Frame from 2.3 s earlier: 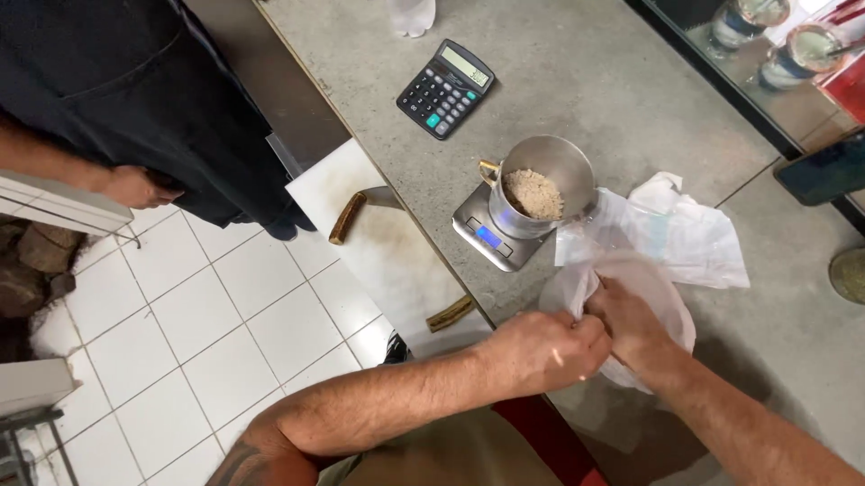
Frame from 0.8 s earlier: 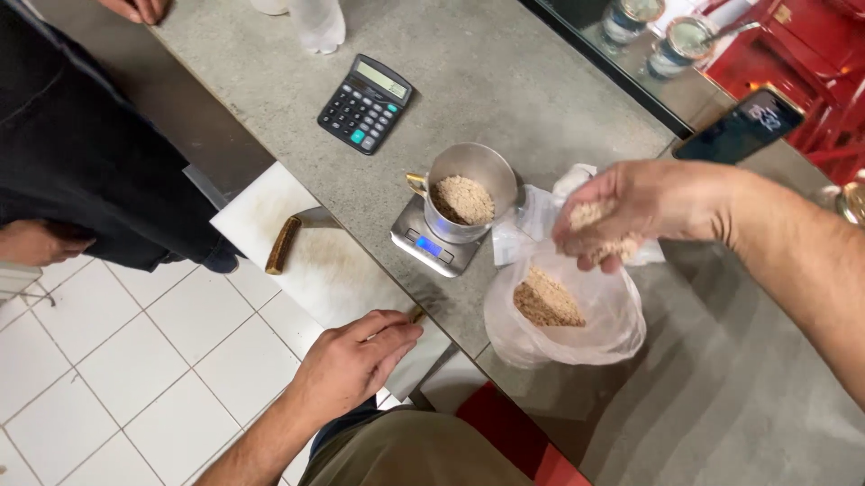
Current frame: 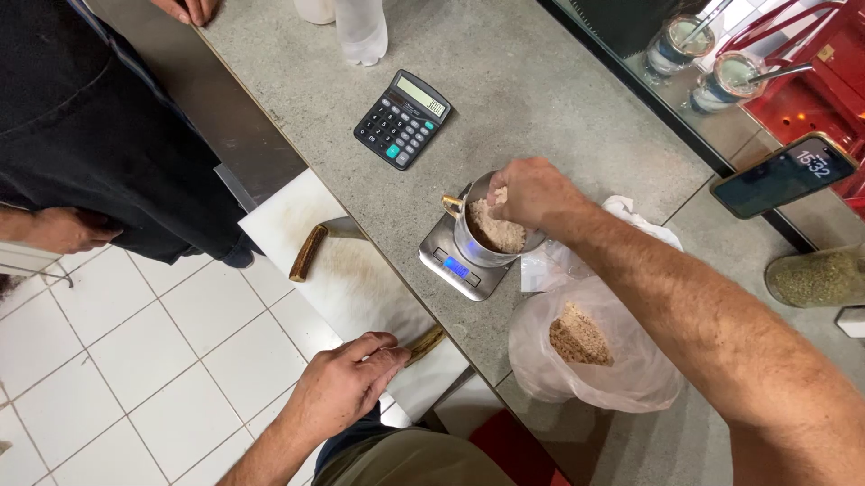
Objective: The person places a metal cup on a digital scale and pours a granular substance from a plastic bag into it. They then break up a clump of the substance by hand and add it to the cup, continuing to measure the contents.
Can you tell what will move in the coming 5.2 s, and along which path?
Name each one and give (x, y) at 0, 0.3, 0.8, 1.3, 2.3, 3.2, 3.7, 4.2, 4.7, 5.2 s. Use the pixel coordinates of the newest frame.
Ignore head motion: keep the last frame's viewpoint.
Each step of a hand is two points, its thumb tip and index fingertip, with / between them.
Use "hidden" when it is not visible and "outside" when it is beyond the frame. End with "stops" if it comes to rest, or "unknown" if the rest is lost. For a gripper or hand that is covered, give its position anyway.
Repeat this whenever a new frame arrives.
translucent plastic bag of granules: (592, 346) (592, 346) (592, 346) (592, 346) (592, 346) (592, 346) (679, 408) (734, 484) (684, 440) (687, 441)
handful of beige granules: (501, 197) (501, 199) (507, 198) (503, 199) (586, 336) hidden hidden hidden hidden hidden
left hand: (398, 370)/(406, 355) (398, 369)/(405, 355) (394, 369)/(400, 358) (393, 371)/(398, 359) (410, 373)/(424, 360) (460, 409)/(475, 394) (608, 366)/(602, 367) (661, 485)/(724, 458) (689, 427)/(688, 404) (668, 365)/(692, 389)
right hand: (492, 217)/(492, 204) (497, 213)/(489, 204) (499, 212)/(493, 203) (504, 218)/(492, 211) (583, 342)/(568, 322) (575, 333)/(570, 320) outside/(716, 454) outside (720, 440)/(706, 431) (775, 439)/(734, 407)

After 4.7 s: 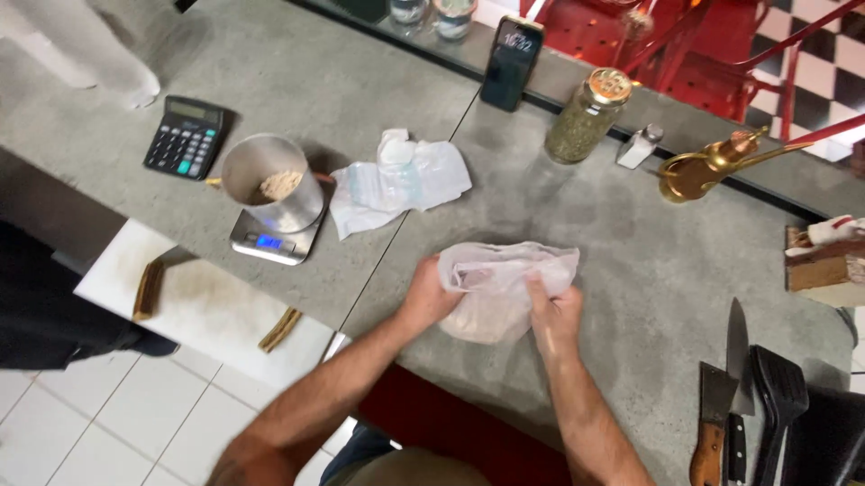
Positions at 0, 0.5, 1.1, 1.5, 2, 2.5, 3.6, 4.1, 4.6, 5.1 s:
translucent plastic bag of granules: (497, 290) (487, 287) (469, 309) (465, 306) (459, 305) (462, 310) (469, 329) (458, 327) (463, 312) (452, 307)
left hand: (484, 276)/(483, 259) (443, 234)/(470, 243) (484, 277)/(491, 265) (445, 310)/(459, 266) (451, 268)/(458, 281) (456, 293)/(464, 275) (451, 301)/(465, 281) (455, 300)/(461, 297) (457, 266)/(456, 265) (333, 296)/(329, 286)
right hand: (531, 276)/(525, 275) (551, 251)/(522, 243) (493, 262)/(495, 227) (477, 275)/(476, 265) (477, 266)/(479, 266) (481, 282)/(472, 262) (481, 296)/(468, 289) (466, 305)/(471, 298) (472, 341)/(476, 339) (348, 274)/(375, 198)

